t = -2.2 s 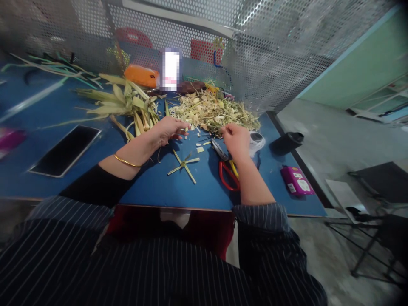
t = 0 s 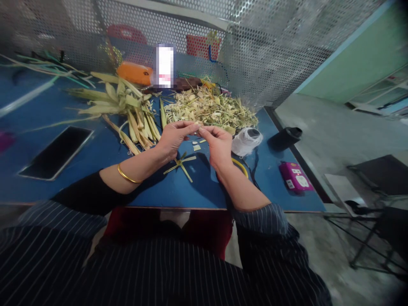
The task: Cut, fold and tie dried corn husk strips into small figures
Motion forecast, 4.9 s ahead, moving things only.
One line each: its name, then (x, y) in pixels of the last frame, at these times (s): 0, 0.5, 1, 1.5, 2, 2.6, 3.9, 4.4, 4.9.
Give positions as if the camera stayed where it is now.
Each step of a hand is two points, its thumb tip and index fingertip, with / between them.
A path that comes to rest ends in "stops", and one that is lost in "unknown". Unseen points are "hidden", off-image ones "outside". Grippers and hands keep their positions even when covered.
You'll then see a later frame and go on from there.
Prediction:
star-shaped corn husk figure: (180, 162) (180, 162) (180, 162) (187, 135) (184, 128) (189, 136) (191, 142) (189, 139) (191, 146)
small folded corn husk piece: (198, 126) (196, 127) (208, 127) (207, 125) (203, 128) (198, 129) (190, 141) hidden hidden
left hand: (200, 125)/(197, 128) (198, 124)/(195, 128) (187, 154)/(183, 148) (186, 132)/(186, 132) (182, 128)/(180, 123) (193, 136)/(192, 135) (190, 141)/(193, 142) (190, 135)/(189, 138) (192, 150)/(191, 151)
right hand: (199, 128)/(200, 131) (197, 128)/(198, 130) (211, 124)/(210, 127) (211, 122)/(210, 126) (205, 128)/(207, 131) (200, 131)/(200, 133) (197, 141)/(196, 143) (194, 144)/(188, 146) (191, 145)/(195, 147)

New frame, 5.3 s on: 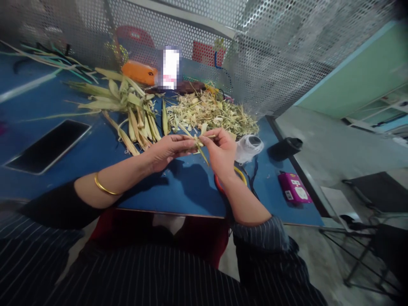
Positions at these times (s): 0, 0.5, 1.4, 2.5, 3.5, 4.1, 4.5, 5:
star-shaped corn husk figure: (197, 141) (195, 142) (189, 145) (188, 145) (179, 136) (185, 138) (185, 139) (187, 147)
left hand: (197, 142)/(196, 143) (196, 145)/(194, 142) (195, 147)/(191, 144) (191, 144)/(189, 151) (183, 132)/(181, 137) (190, 136)/(188, 141) (190, 136)/(186, 140) (193, 146)/(188, 150)
right hand: (201, 136)/(205, 138) (199, 139)/(205, 133) (199, 144)/(194, 146) (197, 144)/(191, 134) (206, 141)/(205, 143) (196, 140)/(201, 144) (201, 140)/(204, 143) (204, 137)/(205, 141)

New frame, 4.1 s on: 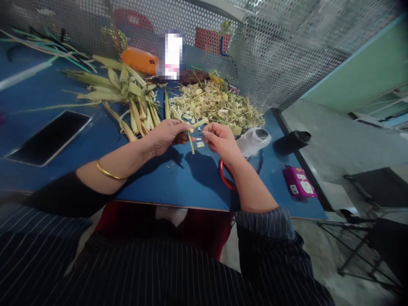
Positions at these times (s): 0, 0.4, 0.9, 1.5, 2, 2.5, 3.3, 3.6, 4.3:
star-shaped corn husk figure: (190, 130) (189, 131) (191, 140) (191, 125) (198, 142) (190, 128) (198, 146) (195, 126) (197, 137)
short white thread: (200, 131) (201, 131) hidden hidden hidden hidden (206, 160) (197, 135) hidden
left hand: (195, 128)/(193, 133) (194, 128)/(190, 133) (197, 139)/(193, 143) (193, 123)/(189, 134) (202, 146)/(198, 150) (193, 130)/(187, 138) (201, 154)/(201, 148) (197, 133)/(193, 128) (200, 145)/(195, 138)
right hand: (201, 132)/(206, 136) (206, 132)/(209, 136) (210, 129)/(210, 134) (196, 138)/(200, 142) (200, 134)/(205, 139) (199, 139)/(196, 146) (207, 127)/(207, 135) (196, 143)/(201, 150) (202, 134)/(207, 140)

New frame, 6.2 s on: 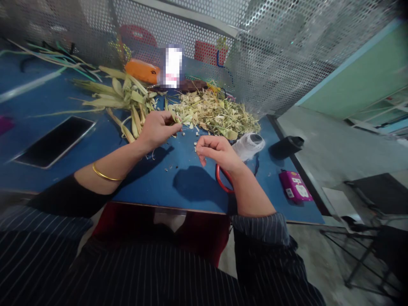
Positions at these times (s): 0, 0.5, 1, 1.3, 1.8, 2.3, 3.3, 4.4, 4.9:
star-shaped corn husk figure: (177, 122) (192, 134) (187, 131) (179, 124) (178, 124) (195, 155) (190, 148) stops
short white thread: (191, 140) (192, 142) (192, 142) (191, 136) (191, 134) (198, 146) hidden hidden hidden
left hand: (182, 127)/(181, 128) (194, 139)/(192, 139) (192, 134)/(190, 133) (187, 128)/(185, 128) (186, 127)/(184, 128) (197, 162)/(195, 158) (190, 156)/(187, 153) stops
right hand: (195, 149)/(201, 155) (192, 141)/(190, 141) (193, 141)/(193, 144) (196, 140)/(198, 142) (195, 141)/(197, 146) (197, 141)/(199, 144) (196, 142)/(197, 147) stops

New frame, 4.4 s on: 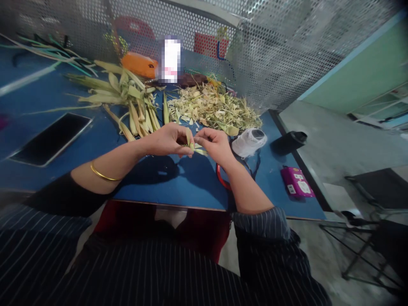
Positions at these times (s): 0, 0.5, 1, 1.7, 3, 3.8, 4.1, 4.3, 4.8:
star-shaped corn husk figure: (192, 147) (190, 145) (190, 148) (191, 131) (186, 130) (186, 135) (189, 140) (191, 142) (187, 134)
left hand: (194, 154)/(191, 150) (192, 153)/(188, 150) (191, 155)/(188, 153) (193, 134)/(189, 134) (189, 134)/(185, 135) (188, 144)/(185, 145) (193, 145)/(191, 145) (193, 144)/(192, 145) (189, 131)/(188, 132)
right hand: (194, 139)/(196, 144) (193, 139)/(196, 144) (194, 139)/(196, 144) (194, 137)/(194, 144) (193, 138)/(193, 144) (191, 141)/(193, 147) (197, 133)/(197, 139) (196, 135)/(197, 139) (193, 137)/(191, 135)

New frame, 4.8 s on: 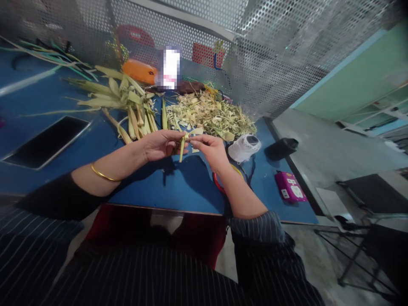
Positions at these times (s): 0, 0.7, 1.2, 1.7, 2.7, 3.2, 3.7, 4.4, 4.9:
star-shaped corn husk figure: (185, 139) (183, 136) (182, 133) (188, 136) (185, 132) (184, 124) stops
red and yellow handled scissors: hidden hidden hidden hidden (222, 165) (228, 158) (208, 157) (206, 158) (209, 156)
left hand: (187, 136)/(186, 137) (185, 133)/(187, 135) (185, 131)/(188, 133) (192, 133)/(189, 136) (187, 133)/(182, 131) (183, 125)/(179, 123) (184, 126)/(180, 124) (187, 131)/(183, 129) (187, 130)/(184, 128)
right hand: (191, 142)/(189, 140) (196, 137)/(197, 144) (191, 145)/(191, 155) unknown

